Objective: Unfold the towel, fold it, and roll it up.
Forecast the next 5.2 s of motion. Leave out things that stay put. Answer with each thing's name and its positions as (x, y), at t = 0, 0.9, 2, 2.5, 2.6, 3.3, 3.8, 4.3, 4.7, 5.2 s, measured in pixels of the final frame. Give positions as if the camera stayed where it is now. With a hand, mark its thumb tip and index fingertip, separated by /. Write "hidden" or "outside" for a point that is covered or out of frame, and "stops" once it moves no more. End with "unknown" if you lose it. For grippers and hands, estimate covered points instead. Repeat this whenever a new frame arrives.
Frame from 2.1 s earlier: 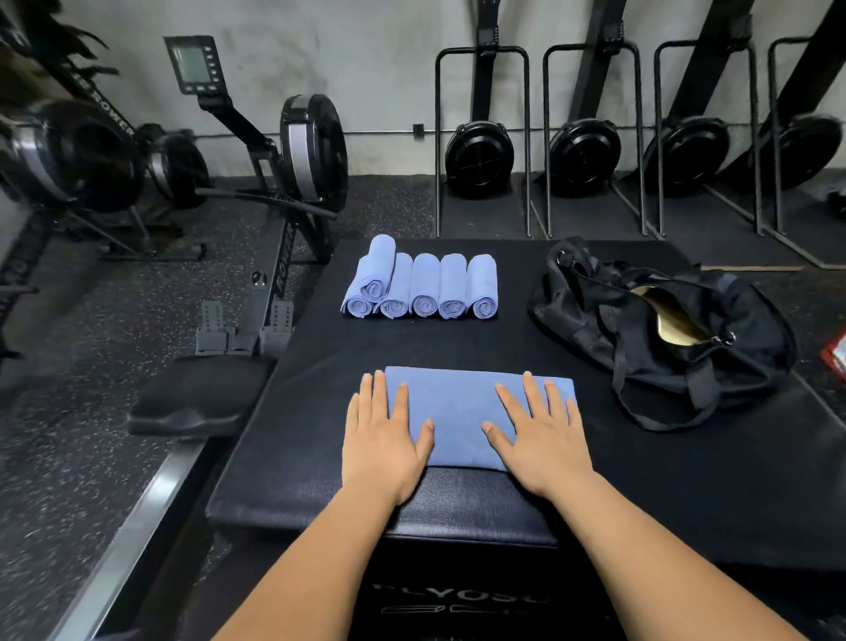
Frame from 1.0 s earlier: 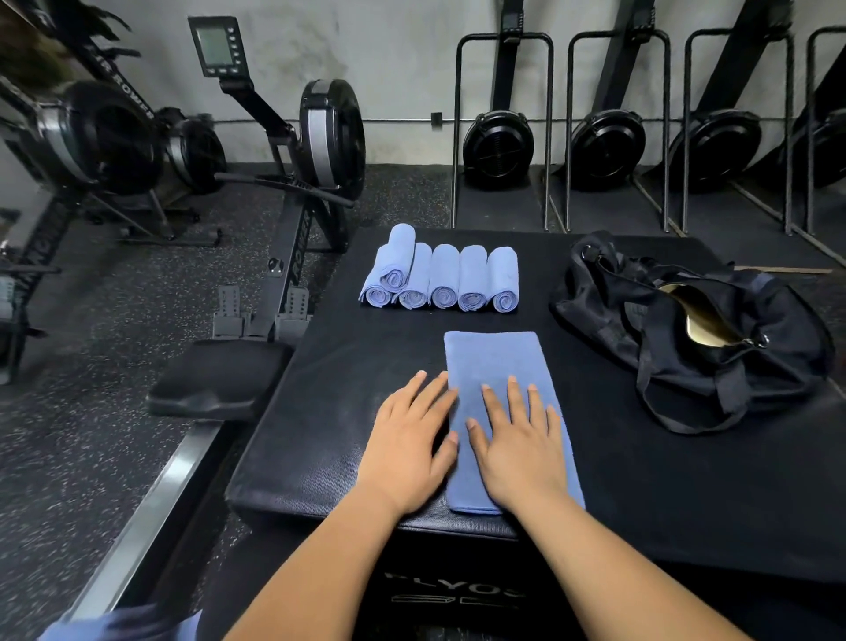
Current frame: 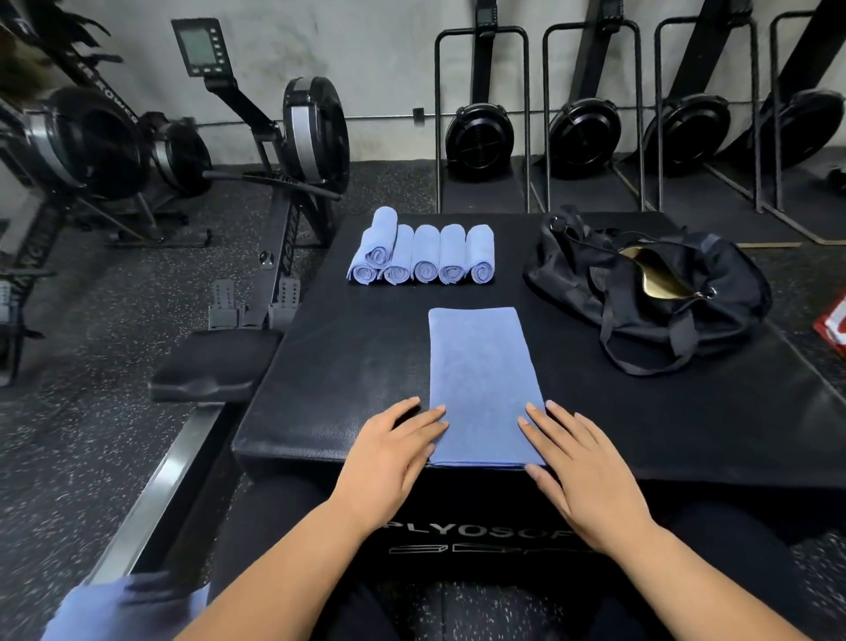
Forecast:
left hand: (430, 442)/(445, 421) (437, 449)/(434, 453) (434, 450)/(437, 429) (430, 433)/(432, 446) (433, 428)/(431, 444) (444, 447)/(440, 418) (433, 429)/(433, 431) (434, 420)/(438, 413) (437, 426)/(434, 402) (435, 413)/(430, 408)
right hand: (531, 462)/(529, 418) (543, 456)/(542, 443) (543, 460)/(541, 436) (544, 434)/(545, 442) (541, 427)/(544, 437) (545, 448)/(545, 421) (549, 436)/(544, 433) (541, 418)/(540, 413) (541, 426)/(538, 402) (541, 407)/(550, 407)

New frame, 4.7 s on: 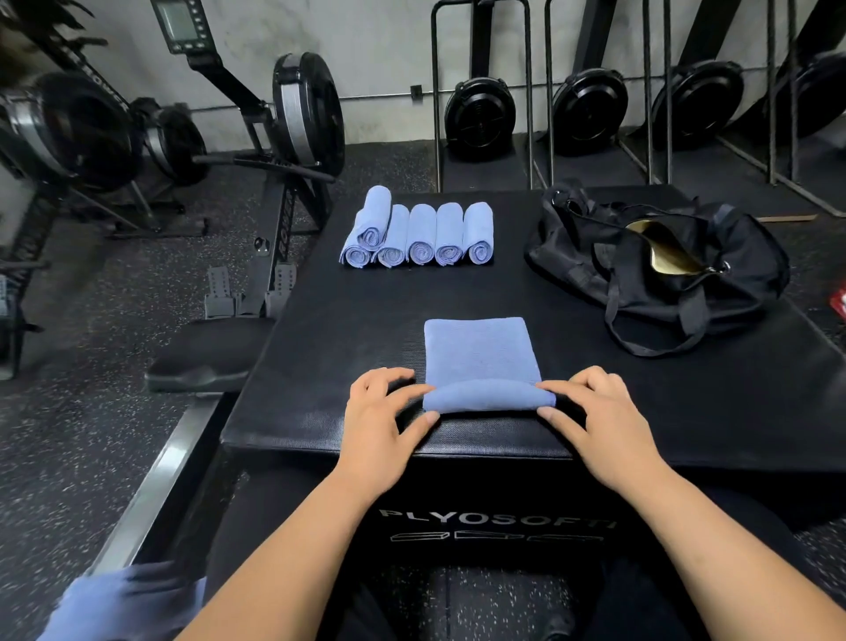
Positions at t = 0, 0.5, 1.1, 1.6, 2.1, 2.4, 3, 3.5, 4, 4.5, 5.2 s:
light blue towel: (484, 371) (484, 384) (484, 375) (481, 389) (477, 376) (468, 373) (443, 369) (409, 330) (394, 272) (403, 221) (398, 208)
left hand: (433, 412)/(430, 387) (430, 400)/(424, 394) (430, 407)/(430, 376) (426, 391)/(424, 404) (429, 372)/(433, 362) (419, 355)/(397, 336) (448, 362)/(398, 335) (410, 318)/(378, 307) (383, 283)/(372, 256) (380, 312)/(349, 281) (383, 313)/(355, 287)
right hand: (542, 410)/(539, 386) (542, 391)/(552, 390) (538, 408)/(536, 375) (533, 385)/(542, 403) (527, 362)/(524, 367) (505, 374)/(521, 376) (452, 405)/(475, 412) (417, 349)/(434, 338) (407, 292)/(406, 261) (407, 231)/(412, 207) (401, 215)/(407, 204)

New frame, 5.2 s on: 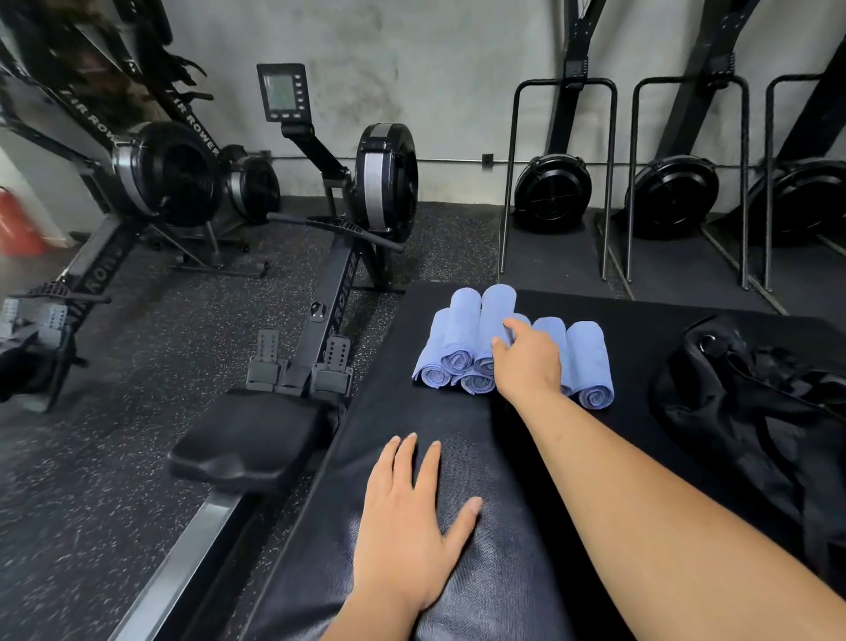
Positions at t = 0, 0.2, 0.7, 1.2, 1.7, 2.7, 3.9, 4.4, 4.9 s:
left hand: (477, 499)/(437, 439) (475, 499)/(438, 442) (462, 495)/(441, 445) (352, 592)/(321, 523) outside outside outside outside outside
right hand: (498, 338)/(506, 321) (507, 341)/(513, 334) (488, 382)/(505, 354) (383, 514)/(399, 459) outside outside outside outside outside

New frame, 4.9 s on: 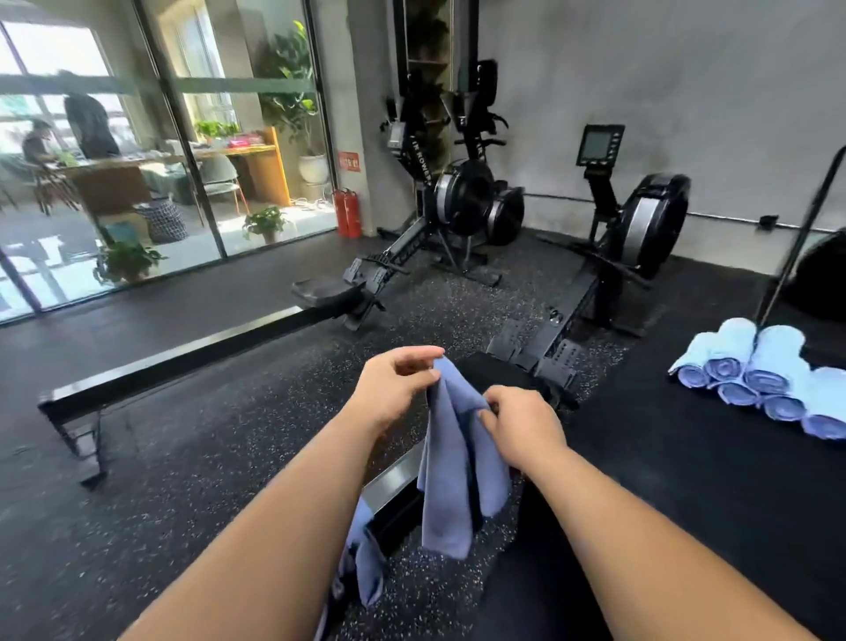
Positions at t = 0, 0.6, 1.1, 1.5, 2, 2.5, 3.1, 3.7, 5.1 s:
light blue towel: (460, 456) (639, 408) (795, 542) (771, 565) (791, 623) (778, 624) (778, 617) (797, 618) (796, 624)
left hand: (436, 379)/(442, 357) (641, 305)/(643, 307) (783, 516)/(770, 523) (780, 539)/(777, 507) (815, 528)/(781, 510) (787, 527)/(768, 497) (767, 518)/(736, 475) (783, 522)/(760, 491) (778, 526)/(754, 491)
right hand: (483, 411)/(495, 420) (769, 335)/(759, 340) outside outside outside outside outside outside outside

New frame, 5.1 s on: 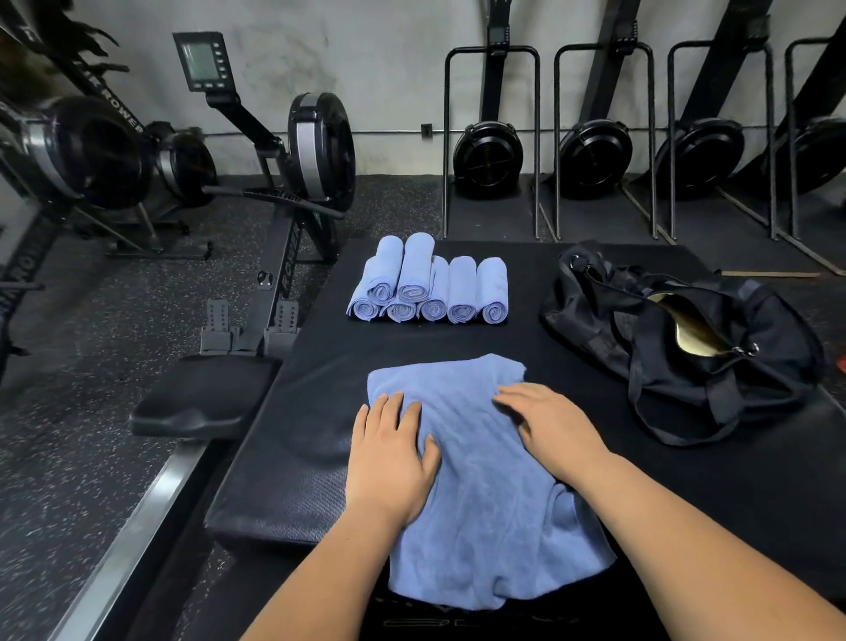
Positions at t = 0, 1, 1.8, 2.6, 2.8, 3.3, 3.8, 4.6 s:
light blue towel: (481, 478) (481, 445) (488, 435) (495, 442) (487, 445) (499, 424) (502, 432) (501, 433)
left hand: (430, 436)/(416, 408) (441, 393)/(434, 358) (431, 505)/(442, 488) (451, 463)/(455, 459) (417, 448)/(417, 435) (440, 471)/(439, 432) (505, 480)/(503, 443) (463, 418)/(461, 415)
right hand: (531, 427)/(501, 404) (502, 403)/(506, 374) (530, 502)/(526, 483) (546, 460)/(545, 462) (530, 492)/(527, 456) (563, 431)/(568, 449) (519, 483)/(526, 443) (522, 471)/(530, 460)

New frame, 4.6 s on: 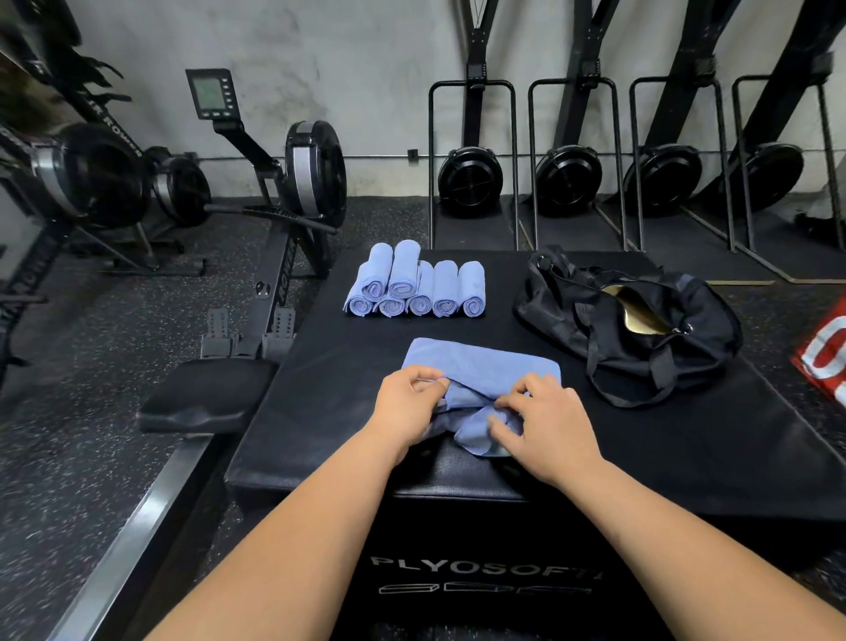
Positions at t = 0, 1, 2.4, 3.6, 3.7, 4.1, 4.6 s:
light blue towel: (476, 393) (478, 397) (475, 399) (476, 398) (475, 397) (476, 377) (473, 296)
left hand: (445, 382)/(443, 379) (404, 401)/(410, 381) (412, 336)/(412, 340) (416, 337)/(414, 334) (413, 336)/(410, 333) (407, 313)/(405, 310) (370, 244)/(375, 227)
right hand: (494, 422)/(501, 415) (548, 397)/(547, 384) (557, 367)/(557, 368) (557, 361)/(556, 354) (556, 360)/(556, 353) (565, 333)/(567, 332) (611, 249)/(605, 235)

